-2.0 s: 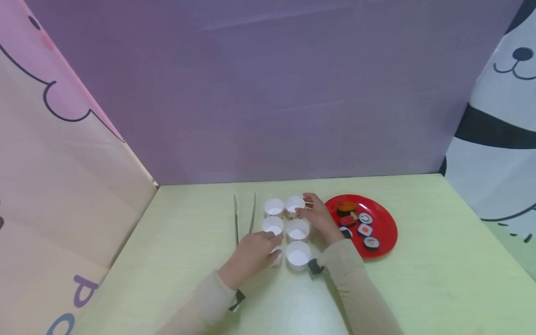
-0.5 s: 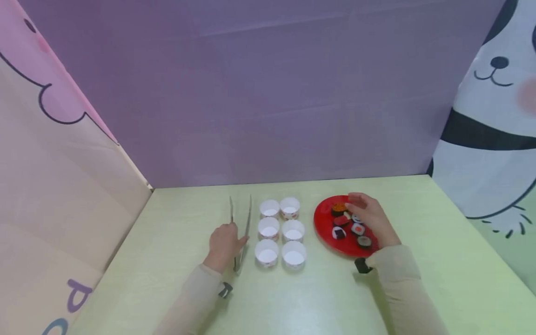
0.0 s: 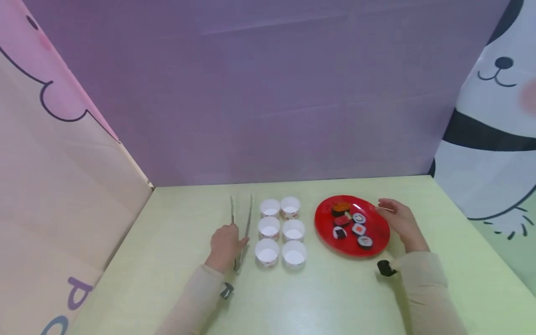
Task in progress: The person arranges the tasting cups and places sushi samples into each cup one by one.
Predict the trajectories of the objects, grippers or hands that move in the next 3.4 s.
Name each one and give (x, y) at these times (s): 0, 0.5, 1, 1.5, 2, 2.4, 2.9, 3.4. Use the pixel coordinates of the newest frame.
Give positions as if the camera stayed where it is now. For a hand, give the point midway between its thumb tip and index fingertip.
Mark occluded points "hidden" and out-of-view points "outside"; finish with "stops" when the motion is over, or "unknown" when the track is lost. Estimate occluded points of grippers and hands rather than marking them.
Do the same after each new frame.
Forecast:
metal tongs: (240, 229) (241, 229) (241, 230) (239, 230) (232, 229) (226, 215) (247, 205) hidden
left hand: (244, 239) (244, 238) (246, 241) (242, 241) (230, 239) (223, 228) (240, 215) unknown

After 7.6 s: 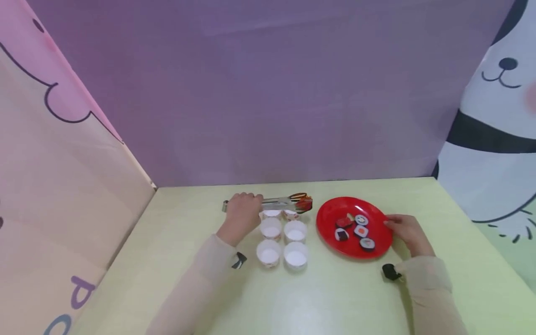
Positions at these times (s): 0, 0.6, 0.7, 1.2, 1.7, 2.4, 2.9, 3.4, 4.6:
metal tongs: (269, 203) (245, 203) (242, 203) (236, 206) (238, 207) (241, 206) (243, 206) (243, 205) (264, 202)
orange roe sushi: (303, 203) (281, 199) (279, 200) (271, 202) (272, 205) (274, 206) (274, 207) stops
left hand: (259, 209) (238, 210) (235, 210) (229, 213) (232, 214) (234, 213) (234, 214) (234, 214) (255, 208)

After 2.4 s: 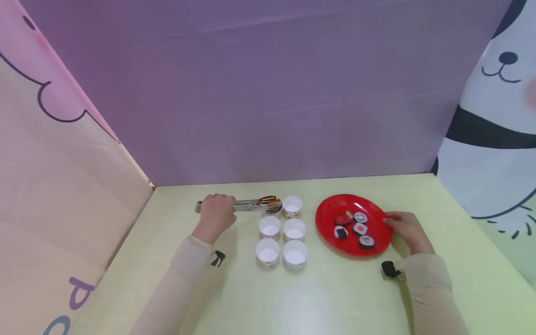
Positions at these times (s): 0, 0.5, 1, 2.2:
metal tongs: (240, 205) (241, 205) (242, 204) (262, 200)
left hand: (232, 212) (232, 213) (232, 212) (253, 207)

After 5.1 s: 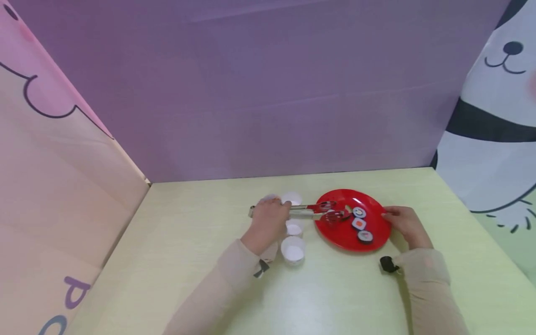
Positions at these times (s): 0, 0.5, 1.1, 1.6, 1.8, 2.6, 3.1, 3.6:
metal tongs: (296, 210) (274, 202) (257, 197) (256, 197) (259, 198) stops
triangular rice ball with seaweed: (331, 214) (308, 200) (291, 194) (289, 195) (290, 197) stops
left hand: (289, 218) (269, 205) (250, 203) (250, 203) (253, 204) (255, 207) stops

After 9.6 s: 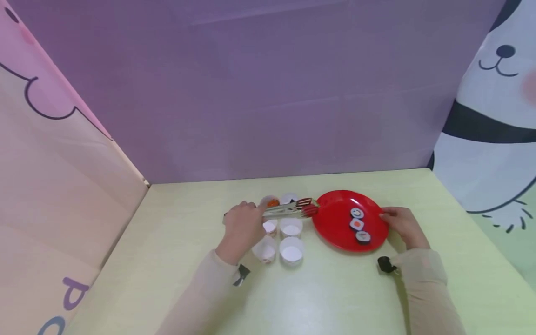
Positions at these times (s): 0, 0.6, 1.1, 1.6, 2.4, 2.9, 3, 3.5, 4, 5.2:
metal tongs: (271, 212) (250, 216) (241, 219) (232, 224) (226, 229) (228, 226) (228, 226) (230, 223) (231, 221) (266, 222)
red-topped sushi: (310, 207) (290, 208) (281, 209) (273, 213) (266, 219) (267, 221) (267, 221) (267, 225) stops
left hand: (269, 212) (246, 219) (236, 222) (228, 226) (221, 230) (221, 231) (222, 231) (225, 229) (226, 226) (262, 223)

